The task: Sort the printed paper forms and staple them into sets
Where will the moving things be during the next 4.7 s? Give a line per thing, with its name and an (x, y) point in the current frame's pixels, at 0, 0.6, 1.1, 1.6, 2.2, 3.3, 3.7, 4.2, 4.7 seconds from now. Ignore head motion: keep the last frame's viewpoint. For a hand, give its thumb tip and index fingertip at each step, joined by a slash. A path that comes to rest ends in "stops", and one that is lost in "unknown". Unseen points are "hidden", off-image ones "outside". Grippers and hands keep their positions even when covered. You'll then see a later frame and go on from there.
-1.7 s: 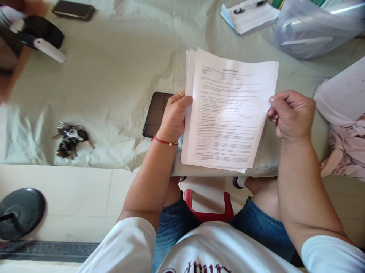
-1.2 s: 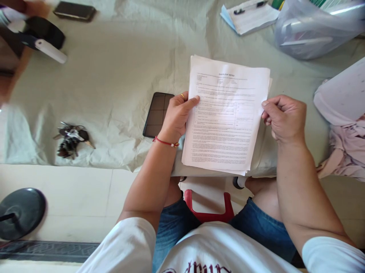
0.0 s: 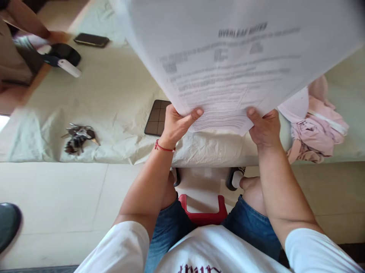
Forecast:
stack of printed paper forms: (231, 76) (223, 85) (225, 83) (227, 87) (219, 84) (220, 116) (220, 129) (224, 135) (224, 134)
left hand: (202, 108)/(199, 103) (204, 122)/(202, 107) (201, 125)/(199, 109) (205, 124)/(204, 110) (198, 109)/(202, 107) (193, 93)/(193, 107) (196, 100)/(199, 110) (207, 105)/(207, 116) (207, 106)/(208, 118)
right hand: (246, 109)/(243, 99) (232, 115)/(234, 94) (227, 122)/(231, 103) (230, 121)/(233, 101) (231, 115)/(229, 104) (242, 119)/(239, 120) (241, 128)/(236, 131) (246, 116)/(246, 125) (247, 111)/(245, 117)

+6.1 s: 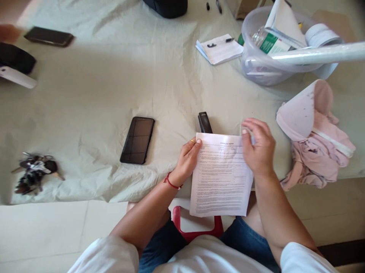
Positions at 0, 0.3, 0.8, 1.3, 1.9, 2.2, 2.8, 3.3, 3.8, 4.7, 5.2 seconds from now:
stack of printed paper forms: (222, 174) (223, 179) (219, 178) (220, 179) (220, 179) (219, 177) (220, 178) (218, 182) (219, 178) (211, 172) (220, 175)
left hand: (203, 138)/(207, 145) (204, 139)/(208, 145) (205, 139)/(204, 150) (204, 140)/(203, 151) (204, 140)/(204, 150) (203, 142)/(204, 149) (206, 143)/(201, 154) (210, 147)/(207, 157) (205, 141)/(199, 155) (185, 138)/(183, 149) (190, 148)/(187, 158)
right hand: (244, 131)/(238, 124) (212, 137)/(203, 129) (209, 137)/(201, 134) (208, 139)/(199, 138) (205, 140)/(199, 138) (213, 135)/(211, 142) (211, 138)/(202, 134) (209, 138)/(207, 144) (220, 136)/(220, 142) (240, 139)/(240, 141) (242, 145)/(243, 145)

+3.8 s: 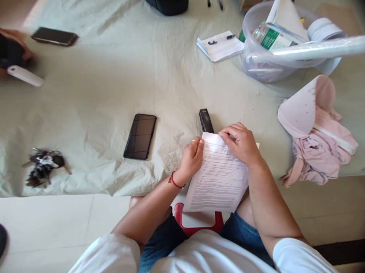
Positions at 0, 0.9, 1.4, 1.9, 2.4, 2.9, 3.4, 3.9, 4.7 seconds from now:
stack of printed paper forms: (219, 173) (211, 167) (220, 171) (223, 166) (225, 166) (227, 165) (233, 164) (237, 165) (239, 163)
left hand: (205, 137)/(200, 151) (185, 134)/(184, 145) (191, 144)/(188, 154) (191, 147)/(190, 158) (192, 148)/(191, 160) (192, 145)/(194, 155) (198, 141)/(200, 149) (199, 137)/(203, 143) (207, 123)/(209, 119)
right hand: (220, 133)/(220, 139) (240, 136)/(240, 137) (241, 141)/(243, 141) (242, 135)/(246, 135) (238, 142)/(243, 141) (241, 138)/(245, 136) (244, 143)/(247, 141) (247, 141)/(251, 139) (251, 141)/(253, 138)

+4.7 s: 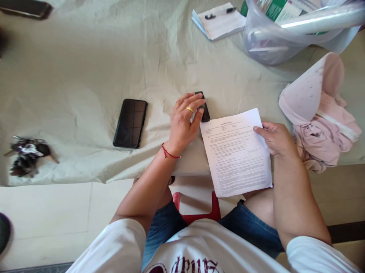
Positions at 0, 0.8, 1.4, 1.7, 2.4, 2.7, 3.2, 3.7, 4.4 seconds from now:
stack of printed paper forms: (237, 152) (238, 153) (238, 153) (237, 152) (217, 135) (215, 130) (193, 115) (194, 114) (207, 88)
left hand: (202, 108)/(205, 105) (206, 116)/(212, 111) (206, 117)/(212, 113) (206, 115)/(211, 111) (181, 108)/(195, 117) (199, 126)/(202, 124) (176, 114)/(180, 109) (177, 116)/(181, 113) (188, 122)/(193, 129)
right hand: (250, 129)/(252, 127) (250, 128)/(251, 127) (250, 128)/(251, 127) (248, 130)/(250, 129) (241, 112)/(241, 112) (238, 105)/(241, 105) (222, 110)/(219, 111) (221, 115)/(217, 116) (233, 105)/(229, 107)

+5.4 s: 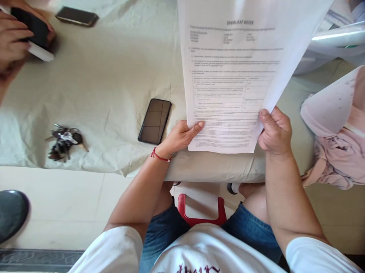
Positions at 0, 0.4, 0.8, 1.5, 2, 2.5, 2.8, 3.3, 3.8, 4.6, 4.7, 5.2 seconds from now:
stack of printed paper forms: (233, 80) (230, 104) (225, 113) (229, 125) (228, 127) (228, 126) (227, 127) (228, 128) (229, 129) (225, 137) (227, 143) (235, 157)
left hand: (206, 122)/(210, 124) (207, 121)/(209, 134) (193, 106)/(193, 120) (199, 115)/(199, 124) (202, 117)/(197, 126) (201, 117)/(197, 127) (197, 120)/(195, 128) (196, 121)/(195, 130) (199, 122)/(196, 131) (200, 123)/(198, 128) (204, 128)/(201, 133) (211, 139)/(206, 146)
right hand: (260, 110)/(255, 100) (253, 113)/(248, 110) (248, 119)/(244, 117) (254, 118)/(256, 120) (253, 119)/(255, 122) (252, 116)/(255, 116) (251, 115)/(256, 116) (251, 116)/(255, 117) (252, 116)/(257, 118) (251, 121)/(253, 125) (255, 118)/(256, 122) (256, 127)/(257, 127)

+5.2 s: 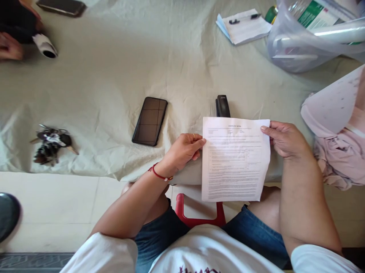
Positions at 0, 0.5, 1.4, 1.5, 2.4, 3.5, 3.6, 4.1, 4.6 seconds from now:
stack of printed paper forms: (235, 159) (235, 162) (240, 161) (241, 161) (243, 160) (243, 160) (243, 159) (242, 161) (241, 162)
left hand: (209, 141)/(205, 148) (206, 138)/(202, 148) (207, 132)/(210, 139) (211, 131)/(211, 137) (210, 137)/(207, 131) (213, 139)/(215, 146) stops
right hand: (257, 127)/(257, 127) (252, 136)/(251, 137) (260, 136)/(257, 136) (261, 136)/(258, 136) (264, 135)/(260, 133) (266, 133)/(262, 132) (264, 133)/(263, 133) (265, 121)/(259, 110) (239, 135)/(221, 117)

